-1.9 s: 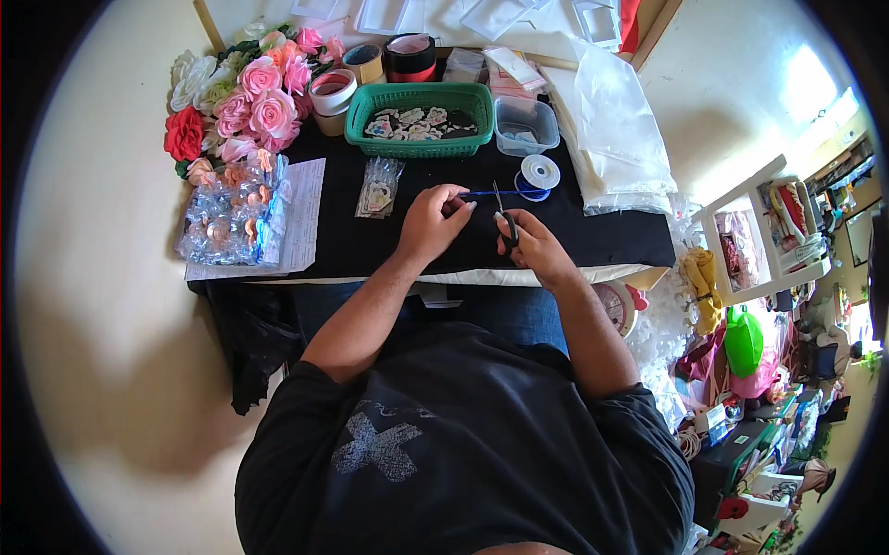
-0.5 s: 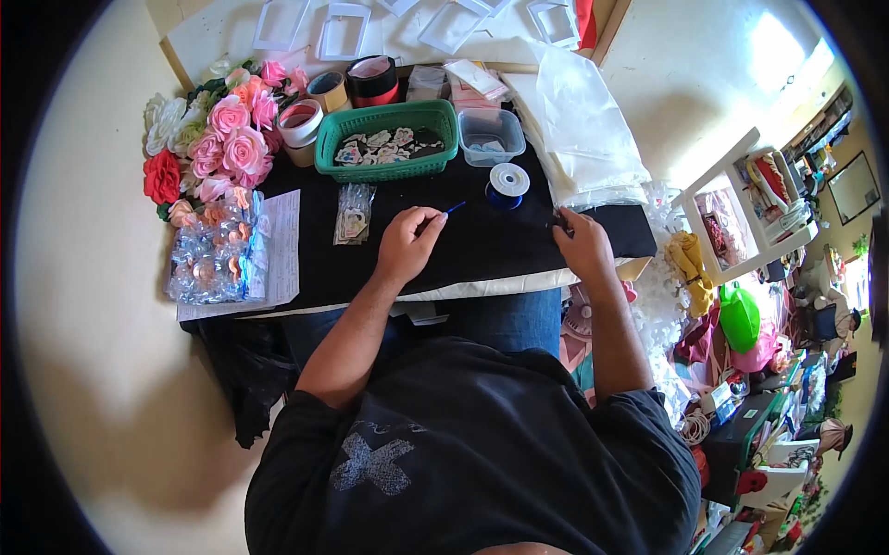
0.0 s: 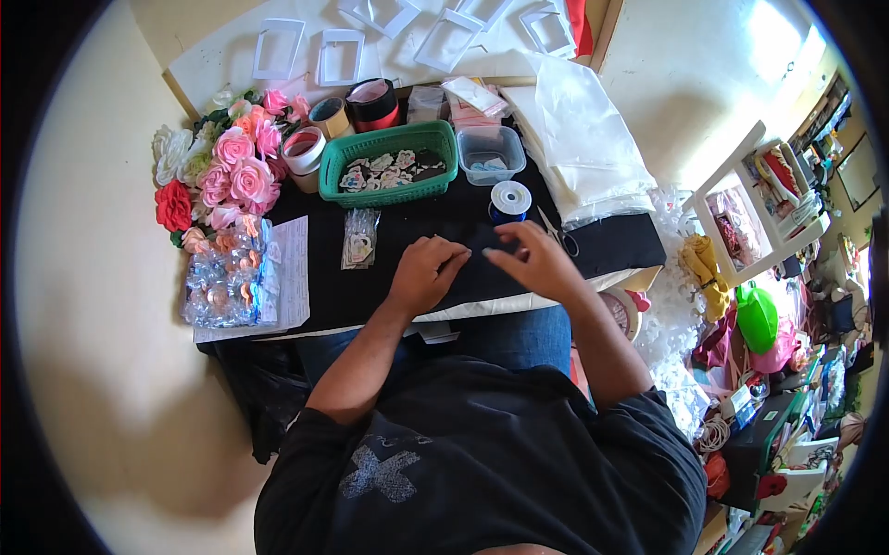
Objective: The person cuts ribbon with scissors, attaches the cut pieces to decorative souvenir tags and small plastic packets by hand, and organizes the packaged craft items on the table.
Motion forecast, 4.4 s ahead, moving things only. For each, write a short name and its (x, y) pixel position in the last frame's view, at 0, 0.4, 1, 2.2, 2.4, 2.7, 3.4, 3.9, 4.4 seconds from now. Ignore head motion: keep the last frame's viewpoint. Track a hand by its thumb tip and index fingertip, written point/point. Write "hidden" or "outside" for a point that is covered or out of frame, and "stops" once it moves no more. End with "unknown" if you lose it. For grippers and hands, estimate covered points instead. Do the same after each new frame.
short blue ribbon piece: (474, 251) (479, 246) (506, 239) (436, 236) (401, 231) (400, 234) (404, 239) stops
light blue souvenir tag: hidden hidden hidden (401, 231) (388, 242) (387, 242) (396, 247) stops
left hand: (464, 258)/(462, 254) (465, 254)/(459, 231) (503, 171)/(487, 157) (406, 238)/(406, 238) (389, 247)/(390, 242) (391, 249)/(391, 244) (401, 256)/(397, 247) stops
right hand: (493, 256)/(502, 231) (489, 242)/(491, 249) (518, 226)/(521, 229) (452, 243)/(444, 249) (415, 242)/(409, 231) (412, 245)/(407, 232) (414, 257)/(409, 238) (414, 252)/(413, 246) (418, 250)/(415, 243)

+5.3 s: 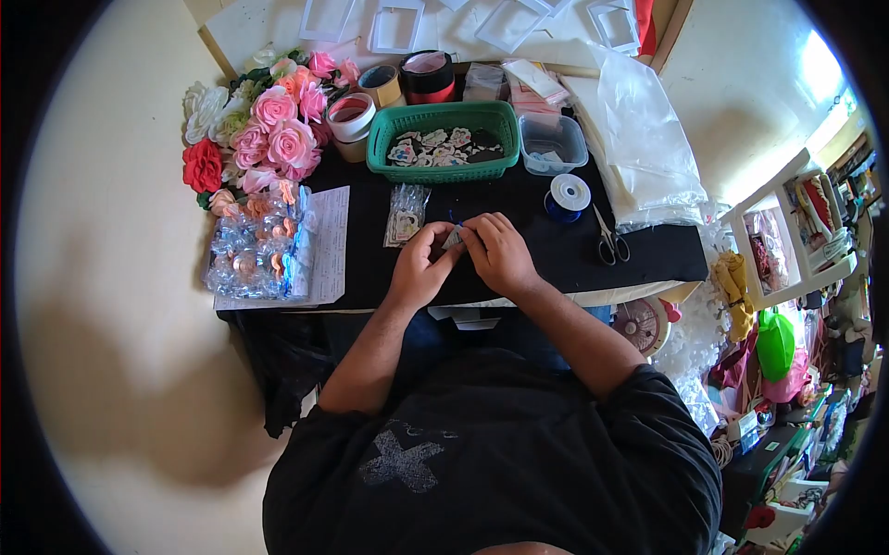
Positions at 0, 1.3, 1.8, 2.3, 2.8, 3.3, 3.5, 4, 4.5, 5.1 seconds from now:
short blue ribbon piece: (457, 226) (445, 227) (454, 220) (458, 213) (483, 198) (477, 200) (474, 201) stops
light blue souvenir tag: (453, 239) (461, 241) (484, 222) (489, 221) (502, 211) (503, 210) (500, 210) stops
small clear souvenir packet: (406, 215) (406, 215) (409, 209) (406, 207) (474, 205) (470, 213) (471, 213) stops
left hand: (461, 248)/(457, 230) (435, 227)/(434, 224) (404, 223)/(389, 215) (402, 219)/(389, 213) (464, 205)/(466, 199) stops
right hand: (466, 235)/(469, 229) (460, 240)/(467, 238) (473, 222)/(475, 220) (479, 214)/(479, 216) (502, 199)/(500, 200) (495, 198)/(494, 201) (492, 201)/(493, 203) (487, 206)/(489, 207) stops

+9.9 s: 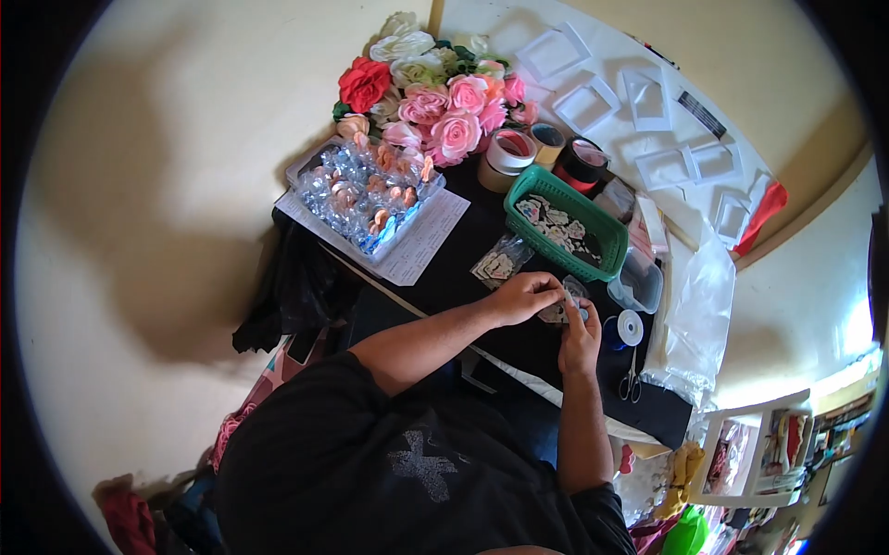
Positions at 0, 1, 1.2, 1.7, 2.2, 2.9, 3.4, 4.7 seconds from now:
light blue souvenir tag: (579, 311) (580, 295) (516, 241) (386, 215) (383, 222) (381, 230) (390, 231) (390, 231)
small clear souvenir packet: (564, 302) (561, 292) (500, 250) (376, 230) (374, 234) (370, 237) (375, 226) (375, 226)
left hand: (561, 294)/(564, 297) (562, 297)/(560, 287) (496, 263)/(489, 250) (376, 229)/(358, 227) (368, 232)/(361, 218) (366, 249)/(360, 238) (503, 321)/(502, 307) (587, 365)/(597, 338)
right hand: (572, 302)/(571, 299) (603, 300)/(583, 295) (600, 301)/(577, 302) (605, 301)/(578, 304) (600, 301)/(576, 304) (592, 300)/(576, 304) (563, 320)/(558, 325) (632, 353)/(636, 343)

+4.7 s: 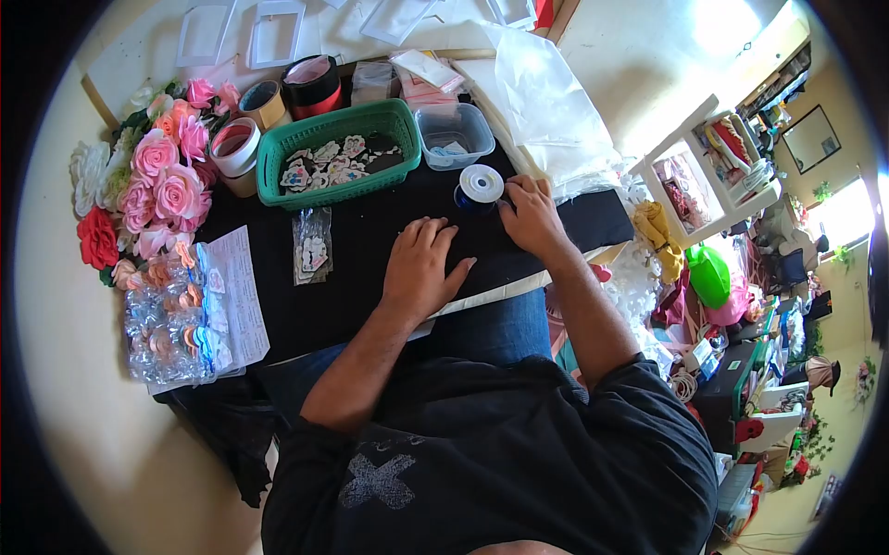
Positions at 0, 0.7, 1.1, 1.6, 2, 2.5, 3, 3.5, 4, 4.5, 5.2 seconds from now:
left hand: (468, 260)/(454, 227) (465, 264)/(451, 231) (465, 264)/(451, 231) (466, 263)/(452, 231) (464, 263)/(451, 231) (461, 263)/(471, 224) (454, 263)/(464, 238) (438, 237)/(437, 220) (404, 231)/(403, 220) (402, 228)/(401, 220) (421, 236)/(421, 235)
right hand: (506, 203)/(503, 190) (504, 188)/(499, 178) (506, 204)/(506, 199) (503, 191)/(494, 171) (506, 187)/(503, 181) (482, 255)/(490, 254) (467, 265)/(464, 258) (475, 213)/(478, 201) (477, 204)/(479, 191) (484, 197)/(483, 187) (533, 242)/(545, 224)

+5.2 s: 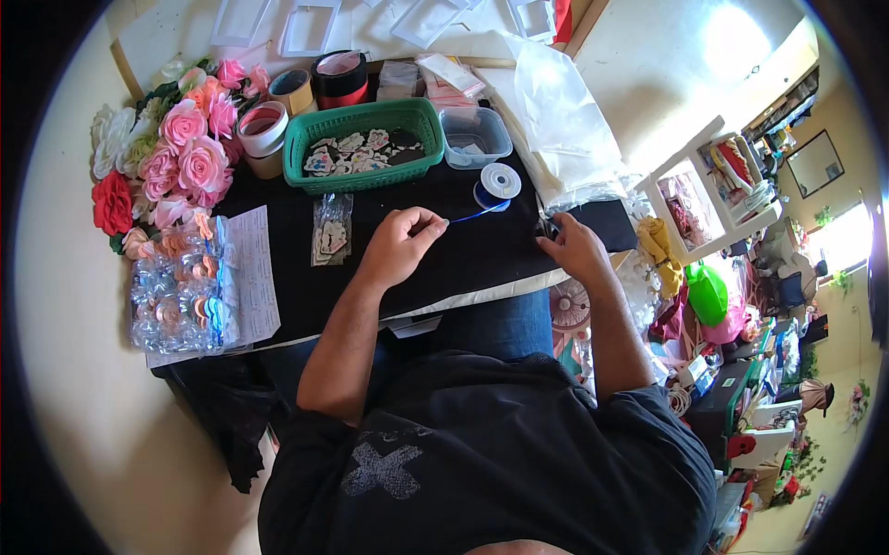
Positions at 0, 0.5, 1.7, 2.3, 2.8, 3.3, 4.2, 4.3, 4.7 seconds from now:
black-handled scissors: (546, 222) (509, 255) hidden (474, 240) (521, 222) (533, 221) stops
short blue ribbon piece: (463, 218) (458, 211) (449, 215) (449, 218) (445, 214) (449, 220) (450, 231) (447, 232) (443, 218)
left hand: (442, 225)/(441, 225) (431, 214)/(442, 216) (424, 211)/(438, 214) (428, 216)/(436, 215) (426, 211)/(435, 213) (432, 215)/(439, 216) (437, 227)/(445, 229) (433, 227)/(442, 230) (422, 204)/(433, 209)
right hand: (543, 241)/(555, 226) (514, 264)/(499, 252) unknown

